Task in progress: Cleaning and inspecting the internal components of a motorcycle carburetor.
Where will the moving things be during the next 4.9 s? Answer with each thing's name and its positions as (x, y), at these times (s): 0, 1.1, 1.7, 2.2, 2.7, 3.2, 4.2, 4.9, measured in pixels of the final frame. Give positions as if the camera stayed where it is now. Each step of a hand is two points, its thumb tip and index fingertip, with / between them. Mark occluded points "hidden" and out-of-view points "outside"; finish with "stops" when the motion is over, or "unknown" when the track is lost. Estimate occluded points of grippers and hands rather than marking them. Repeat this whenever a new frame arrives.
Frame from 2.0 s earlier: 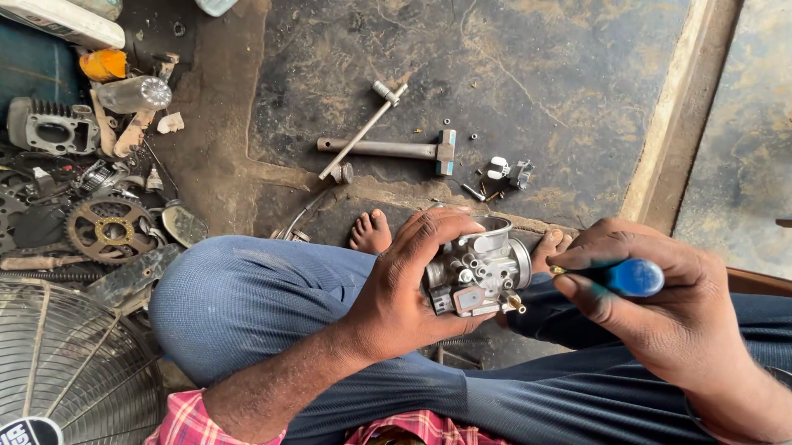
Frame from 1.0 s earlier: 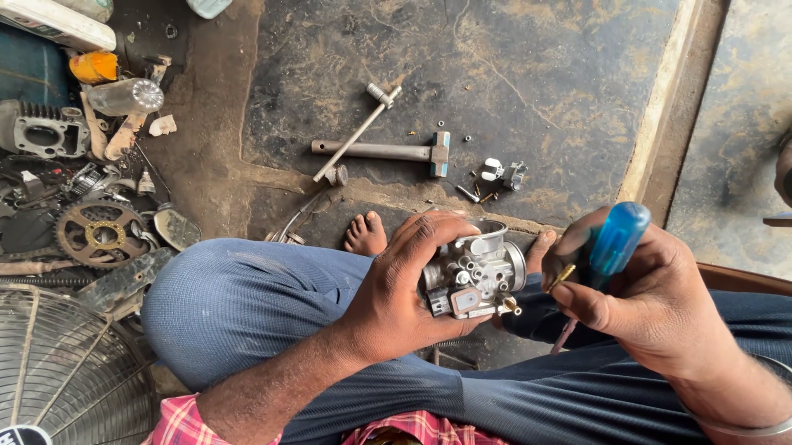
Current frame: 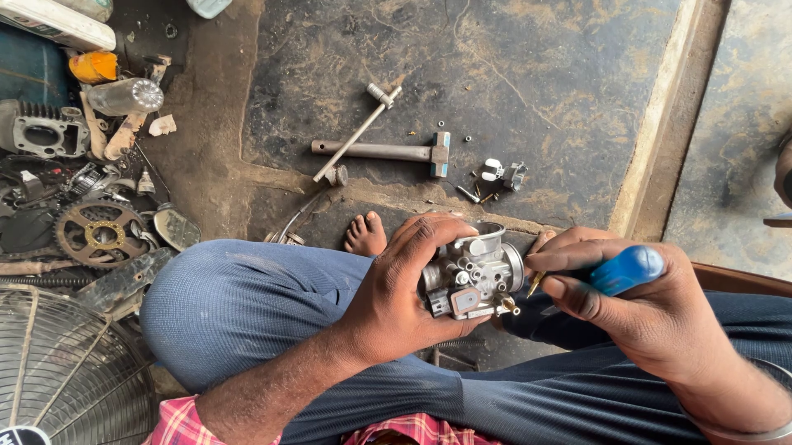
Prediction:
blue-handled screwdriver: (615, 277) (577, 290) (556, 304) (542, 334) (533, 345) (524, 346) (520, 349) (509, 350)
small brass needle screw: (535, 284) (505, 292) (491, 298) (478, 314) (468, 313) hidden hidden hidden
left hand: (482, 323)/(471, 234) (479, 319)/(466, 228) (480, 320)/(465, 226) (475, 315)/(466, 232) (476, 311)/(464, 226) (476, 312)/(466, 231) (478, 306)/(463, 230) (482, 314)/(465, 232)
right hand: (552, 295)/(535, 272) (529, 313)/(523, 295) (511, 323)/(510, 303) (490, 336)/(493, 311) (480, 340)/(479, 313) (485, 343)/(477, 308) stops

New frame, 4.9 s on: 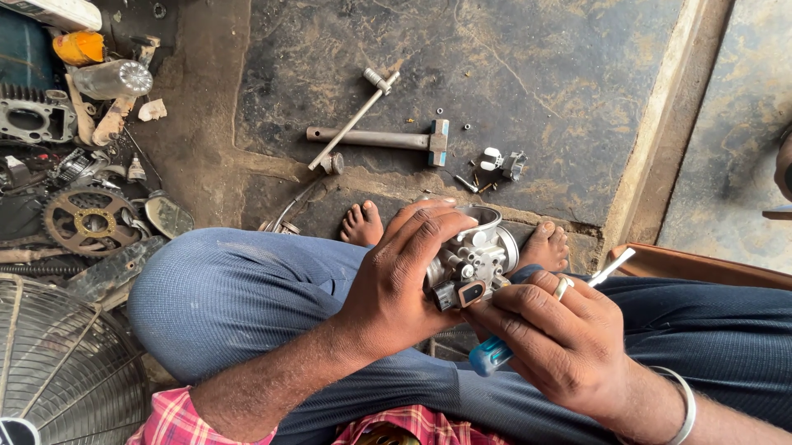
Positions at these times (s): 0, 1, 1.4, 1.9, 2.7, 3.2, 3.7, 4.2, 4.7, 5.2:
silver carburetor body: (473, 258) (465, 255) (392, 195) (279, 179) (322, 173) (387, 188) (425, 197) (358, 179) (397, 229) (410, 236)
blue-handled screwdriver: (510, 342) (556, 318) (565, 173) (537, 192) (507, 211) stops
left hand: (484, 306)/(468, 222) (477, 293)/(459, 210) (423, 243)/(359, 160) (337, 218)/(221, 157) (368, 210)/(284, 139) (408, 204)/(406, 166) (433, 237)/(446, 178) (386, 212)/(347, 144) (341, 260)/(377, 159) (355, 291)/(382, 185)
right hand: (483, 335)/(474, 301) (507, 304)/(519, 291) (527, 180)/(528, 179) (513, 152)/(493, 151) (473, 136)/(458, 130) (450, 173)/(410, 169) (461, 175)/(420, 160) (477, 156)/(394, 156) (433, 169)/(401, 162) (443, 174)/(422, 164)

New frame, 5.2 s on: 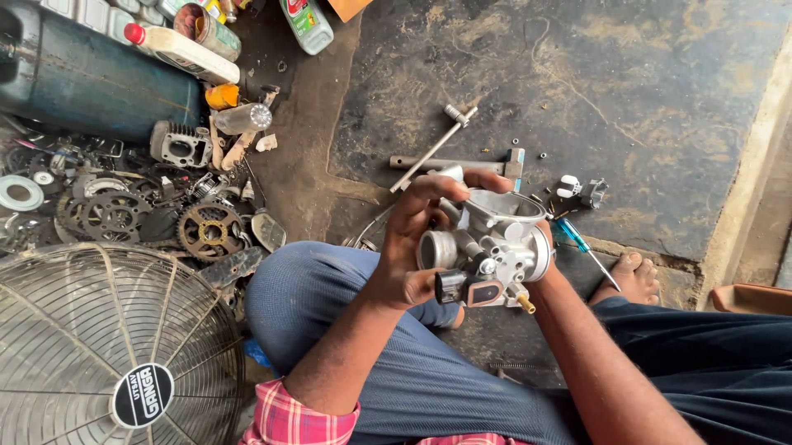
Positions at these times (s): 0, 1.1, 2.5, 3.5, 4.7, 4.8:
silver carburetor body: (488, 245) (454, 224) (288, 241) (535, 262) (526, 267) (526, 267)
tiny dark metal spring: hidden hidden hidden (627, 251) (613, 278) (613, 277)
left hand: (437, 289)/(463, 200) (417, 267)/(427, 170) (280, 279)/(263, 201) (525, 266)/(522, 223) (518, 270)/(516, 226) (518, 271)/(516, 226)
right hand: (511, 198)/(489, 189) (460, 225)/(451, 206) (658, 229)/(669, 226) (649, 270)/(642, 250) (617, 287)/(614, 275) (618, 289)/(615, 276)

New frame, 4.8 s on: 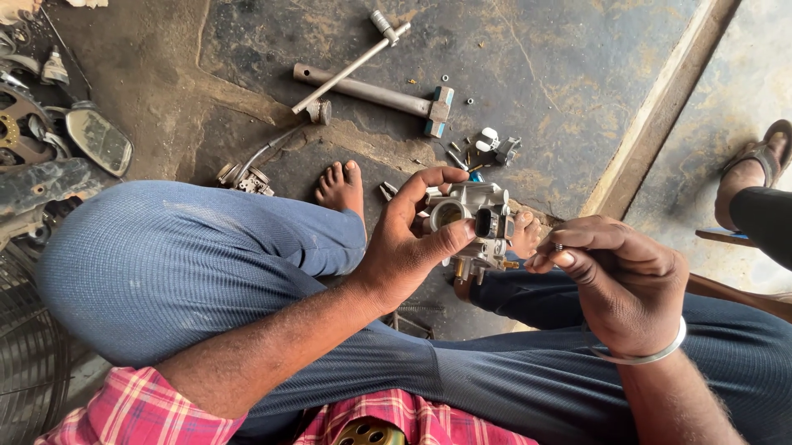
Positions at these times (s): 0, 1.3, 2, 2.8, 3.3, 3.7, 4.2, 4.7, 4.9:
silver carburetor body: (471, 226) (507, 223) (499, 214) (684, 204) (642, 218) (624, 220) (615, 217) stops
left hand: (468, 229)/(463, 179) (506, 296)/(509, 192) (454, 276)/(463, 119) (359, 172)/(344, 166) (364, 163)/(347, 172) (361, 172)/(344, 166) (372, 157)/(364, 167) (373, 166)/(370, 167) (373, 179)/(363, 167)
right hand: (559, 258)/(558, 245) (522, 268)/(503, 262) (532, 255)/(514, 242) (721, 248)/(684, 287) (676, 254)/(643, 268) (651, 257)/(624, 268) (643, 257)/(616, 273) (638, 255)/(616, 274) (637, 252)/(615, 267)

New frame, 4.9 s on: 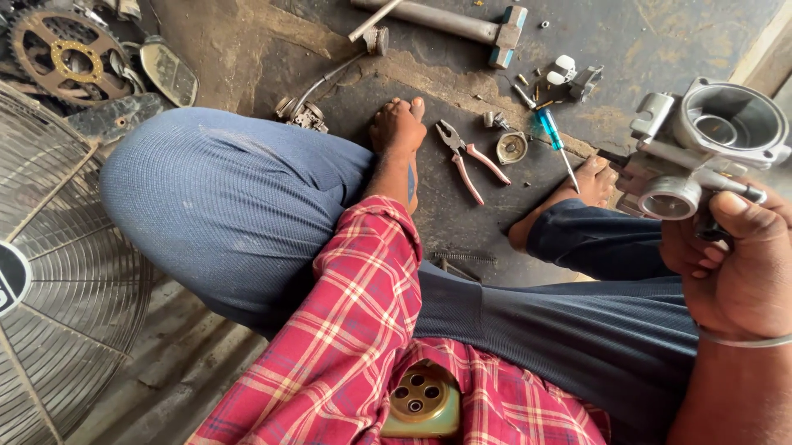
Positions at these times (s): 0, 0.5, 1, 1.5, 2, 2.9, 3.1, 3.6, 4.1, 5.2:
silver carburetor body: (703, 151) (689, 155) (664, 153) (593, 182) (503, 196) (515, 214) (528, 236) (517, 234) (507, 226) (505, 283)
left hand: (416, 122)/(406, 109) (414, 124)/(408, 116) (442, 86)/(407, 61) (586, 200)/(564, 123) (476, 182)/(478, 168) (491, 194)/(493, 178) (511, 215)/(514, 196) (504, 213)/(508, 193) (494, 208)/(500, 186) (526, 232)/(530, 234)
right hand: (726, 195)/(692, 215) (720, 199)/(688, 193) (689, 196)/(667, 199) (610, 228)/(608, 223) (669, 196)/(656, 208) (630, 171)/(617, 148) (636, 158)/(639, 133) (545, 56)/(543, 50) (518, 84)/(527, 80) (569, 233)/(575, 213)

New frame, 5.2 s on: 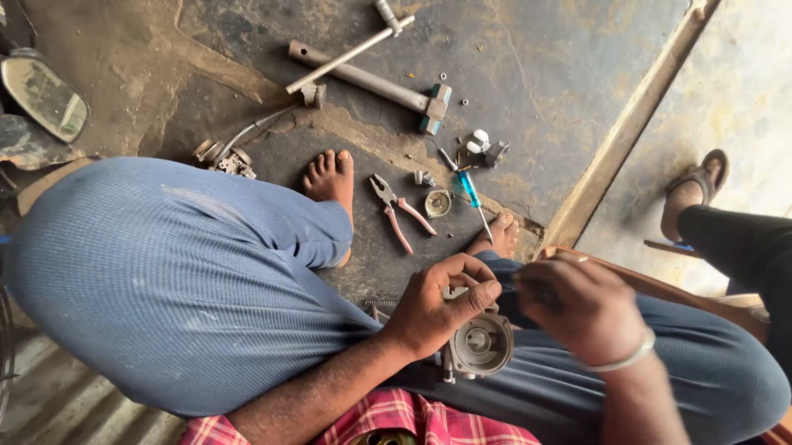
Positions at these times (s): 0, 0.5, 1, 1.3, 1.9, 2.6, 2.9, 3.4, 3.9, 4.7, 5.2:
silver carburetor body: (476, 337) (480, 335) (480, 328) (480, 330) (482, 329) (482, 329) (501, 333) (435, 317) (534, 308) (522, 242) (500, 262)
small brass needle screw: hidden hidden (494, 278) (495, 279) (495, 279) (495, 279) (515, 284) hidden hidden (680, 284) (617, 314)
left hand: (496, 290)/(491, 289) (495, 290)/(494, 290) (483, 281)/(490, 281) (485, 283)/(491, 284) (485, 282)/(489, 282) (485, 282)/(489, 281) (506, 289)/(512, 287) (431, 276)/(438, 274) (560, 259)/(547, 252) (520, 135)/(531, 169) (487, 175)/(485, 163)
right hand: (525, 288)/(532, 271) (503, 307)/(506, 286) (527, 285)/(516, 267) (517, 288)/(513, 273) (514, 289)/(508, 274) (512, 291)/(512, 275) (526, 295)/(525, 280) (511, 302)/(506, 285) (583, 290)/(586, 268) (667, 293)/(696, 271) (608, 312)/(637, 295)

